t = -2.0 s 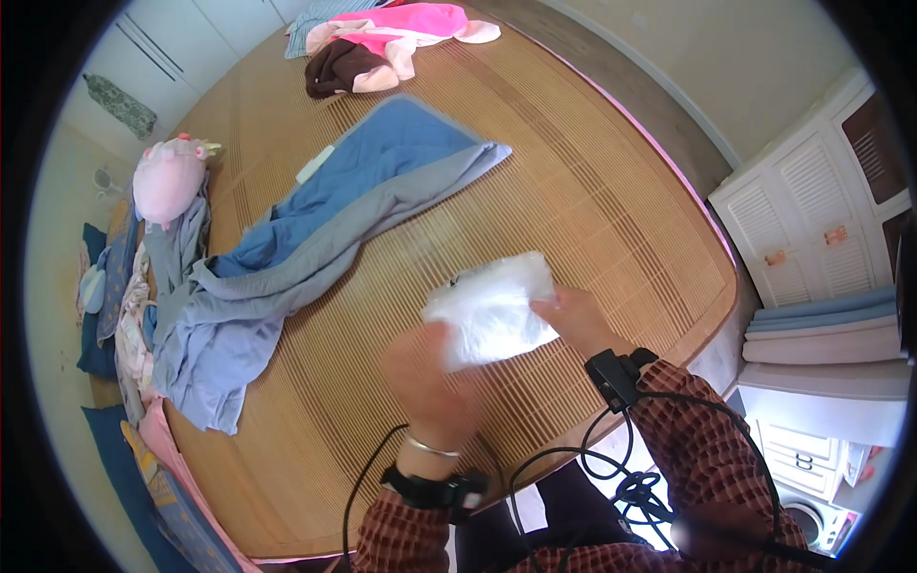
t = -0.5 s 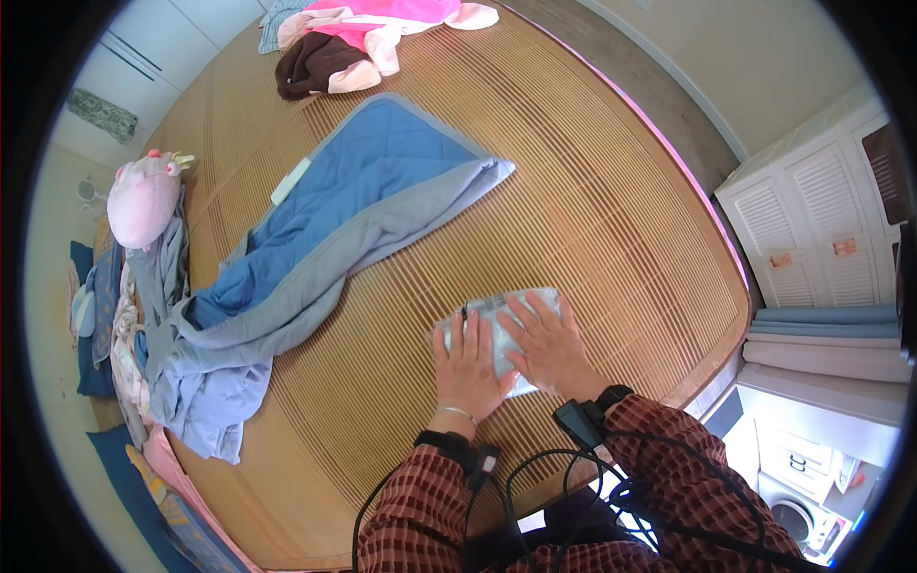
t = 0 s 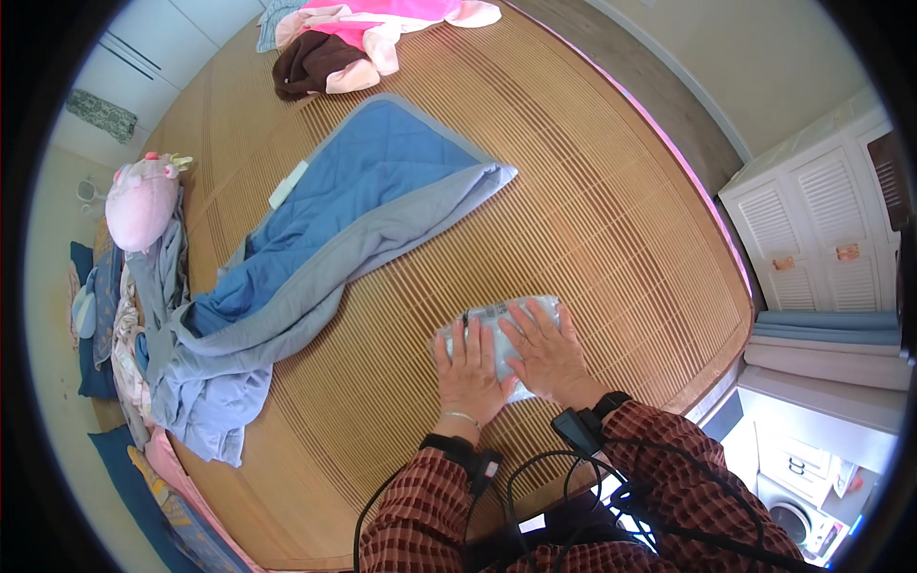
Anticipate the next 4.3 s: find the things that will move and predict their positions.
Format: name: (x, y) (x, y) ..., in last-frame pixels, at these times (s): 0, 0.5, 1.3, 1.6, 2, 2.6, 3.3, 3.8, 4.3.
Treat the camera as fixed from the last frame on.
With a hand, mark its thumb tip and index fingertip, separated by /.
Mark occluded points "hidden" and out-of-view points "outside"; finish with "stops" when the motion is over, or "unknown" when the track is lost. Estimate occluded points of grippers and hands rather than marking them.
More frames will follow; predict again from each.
white plastic packet: (499, 344) (514, 345) (653, 258) (655, 257) (655, 256) (666, 302) stops
blue and grey quilt: (308, 254) (308, 254) (256, 296) (261, 298) (280, 350) (315, 459) outside outside (264, 494)
left hand: (511, 376)/(482, 329) (510, 364)/(479, 318) (300, 361)/(291, 339) (308, 358)/(305, 349) (398, 468)/(393, 463) outside outside unknown

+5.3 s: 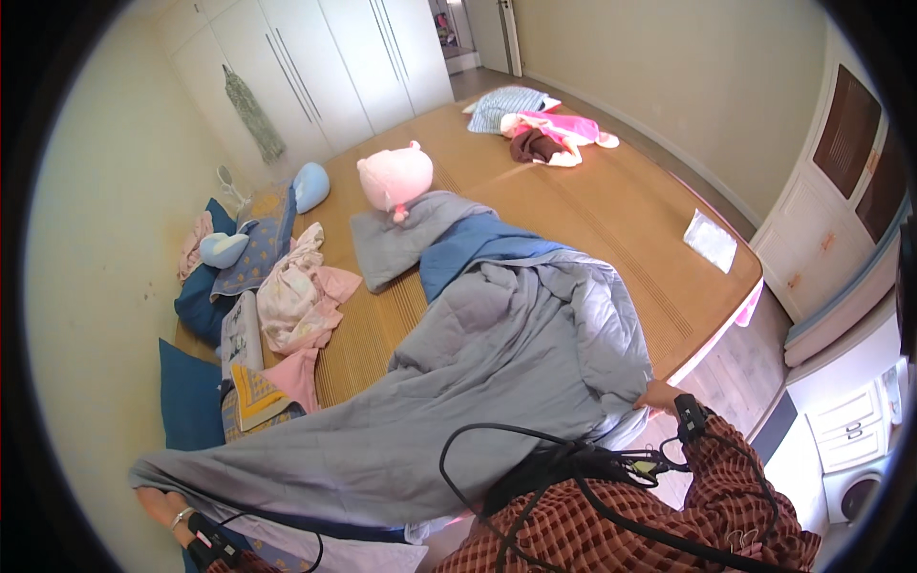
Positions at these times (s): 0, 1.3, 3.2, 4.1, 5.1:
blue and grey quilt: (487, 365) (432, 307) (519, 333) (460, 200) (424, 415)
left hand: (133, 471)/(136, 459) (219, 381)/(225, 368) (412, 425)/(428, 420) (148, 299)/(152, 292) (252, 410)/(261, 397)
right hand: (633, 402)/(636, 396) (552, 238)/(527, 233) (722, 275)/(696, 257) (698, 29)/(677, 25) (610, 287)/(605, 276)

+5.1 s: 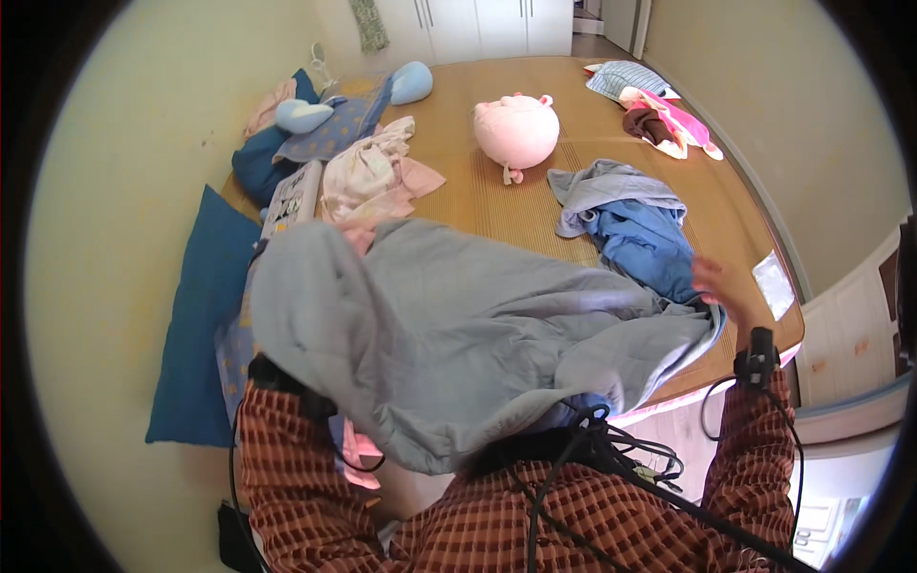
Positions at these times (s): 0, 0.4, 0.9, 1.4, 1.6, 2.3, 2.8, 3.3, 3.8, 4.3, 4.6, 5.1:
blue and grey quilt: (494, 322) (557, 317) (578, 312) (587, 288) (596, 291) (598, 292) (600, 311) (563, 277) (625, 312) (649, 233) (607, 218) (571, 264)
left hand: (306, 257)/(321, 248) (389, 251)/(401, 244) (419, 249)/(426, 245) (439, 286)/(435, 278) (466, 307)/(463, 294) (465, 310)/(461, 299) (521, 227)/(530, 216) (472, 410)/(446, 388) (421, 322)/(425, 325) (340, 124)/(325, 127) (527, 292)/(536, 293) (440, 313)/(451, 307)
right hand: (707, 270)/(702, 260) (774, 281)/(750, 252) (697, 403)/(682, 398) (784, 411)/(759, 337) unknown

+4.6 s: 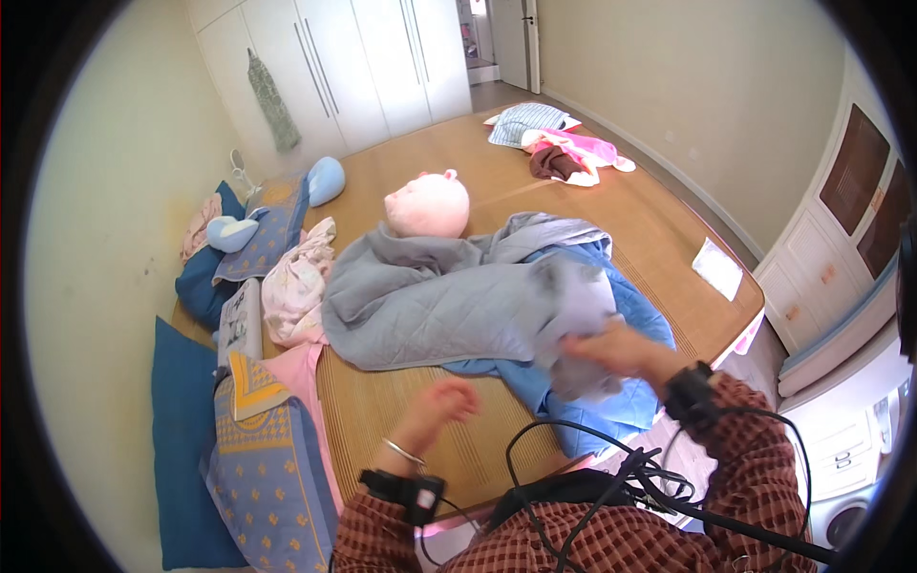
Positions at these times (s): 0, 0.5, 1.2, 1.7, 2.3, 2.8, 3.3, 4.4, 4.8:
blue and grey quilt: (509, 304) (486, 357) (531, 322) (512, 326) (540, 337) (475, 373) (520, 367) (522, 334) (532, 335)
left hand: (455, 389)/(466, 386) (380, 430)/(391, 419) (474, 393)/(468, 390) (374, 365)/(401, 363) (337, 387)/(347, 379) (88, 445)/(80, 442) (137, 500)/(135, 490) (466, 507)/(467, 495) (376, 524)/(368, 512)
right hand: (572, 347)/(564, 343) (477, 434)/(456, 413) (556, 343)/(539, 335) (550, 321)/(524, 327) (603, 343)/(588, 334) (672, 396)/(669, 397) (650, 402)/(655, 396) (576, 324)/(568, 324) (631, 258)/(614, 252)

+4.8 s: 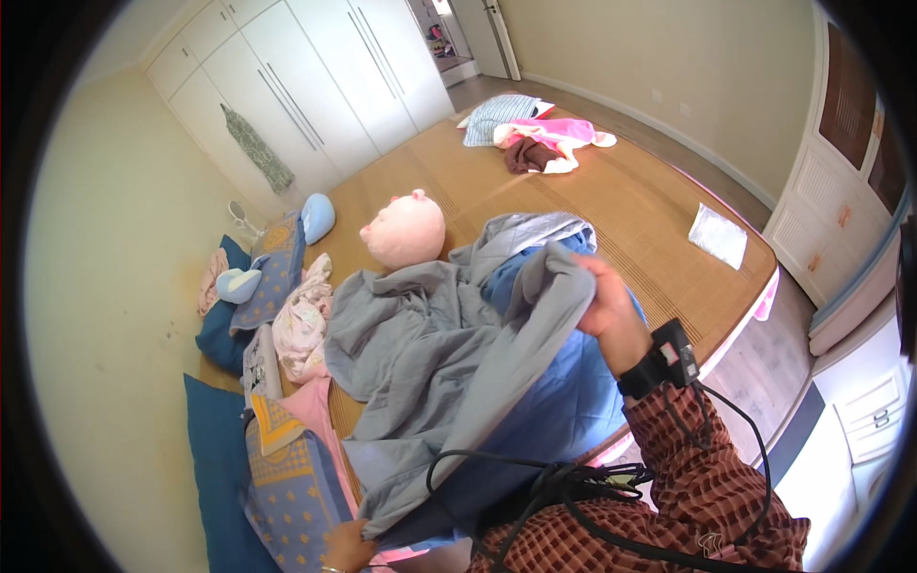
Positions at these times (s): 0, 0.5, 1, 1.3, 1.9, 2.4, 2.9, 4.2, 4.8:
blue and grey quilt: (480, 358) (504, 364) (458, 380) (444, 367) (443, 371) (440, 375) (429, 382) (437, 406) (441, 395)
left hand: (375, 540)/(369, 530) (339, 561)/(334, 554) (352, 462)/(340, 459) (435, 421)/(422, 418) (440, 427)/(430, 421) (449, 442)/(436, 432) (446, 455)/(438, 444) (498, 474)/(493, 461) (461, 476)/(461, 467)
right hand: (574, 260)/(554, 258) (690, 292)/(680, 287) (506, 366)/(491, 352) (451, 431)/(444, 419) (456, 455)/(453, 442) (454, 441)/(438, 425) (453, 451)/(416, 435) (393, 221)/(392, 224) (447, 178)/(446, 179)

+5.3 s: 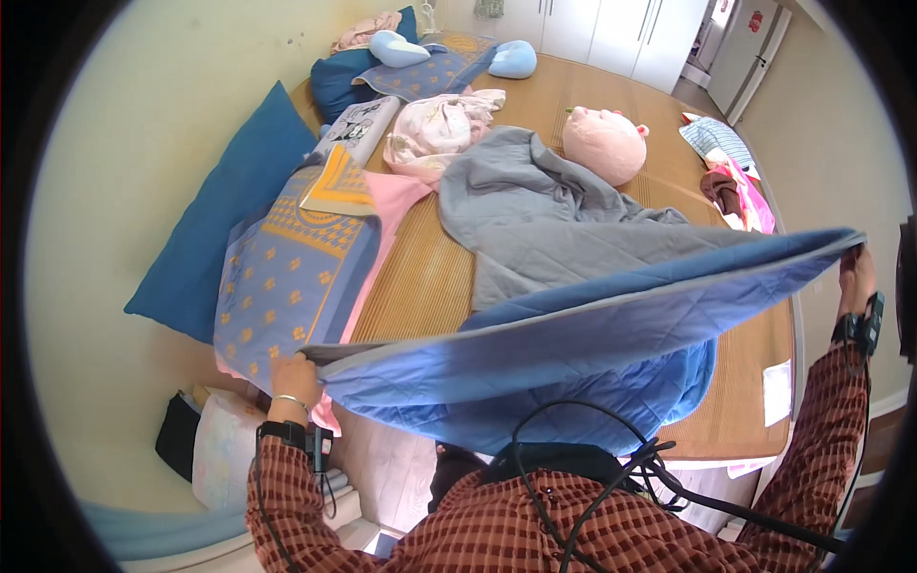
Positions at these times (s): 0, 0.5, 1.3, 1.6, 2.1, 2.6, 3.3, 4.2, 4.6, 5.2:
blue and grey quilt: (566, 315) (575, 309) (625, 272) (633, 290) (621, 301) (510, 379) (468, 410) (435, 411) (447, 376) (838, 124)
left hand: (312, 380)/(314, 372) (299, 307)/(290, 293) (575, 340)/(591, 283) (574, 380)/(577, 361) (406, 459)/(399, 432) outside unknown
right hand: (860, 238)/(856, 234) (887, 331)/(882, 327) (647, 348)/(649, 334) (589, 382)/(592, 360) (580, 414)/(577, 394) (473, 484)/(464, 467) (562, 416)/(550, 409) (459, 384)/(439, 389) (494, 336)/(482, 335) unknown

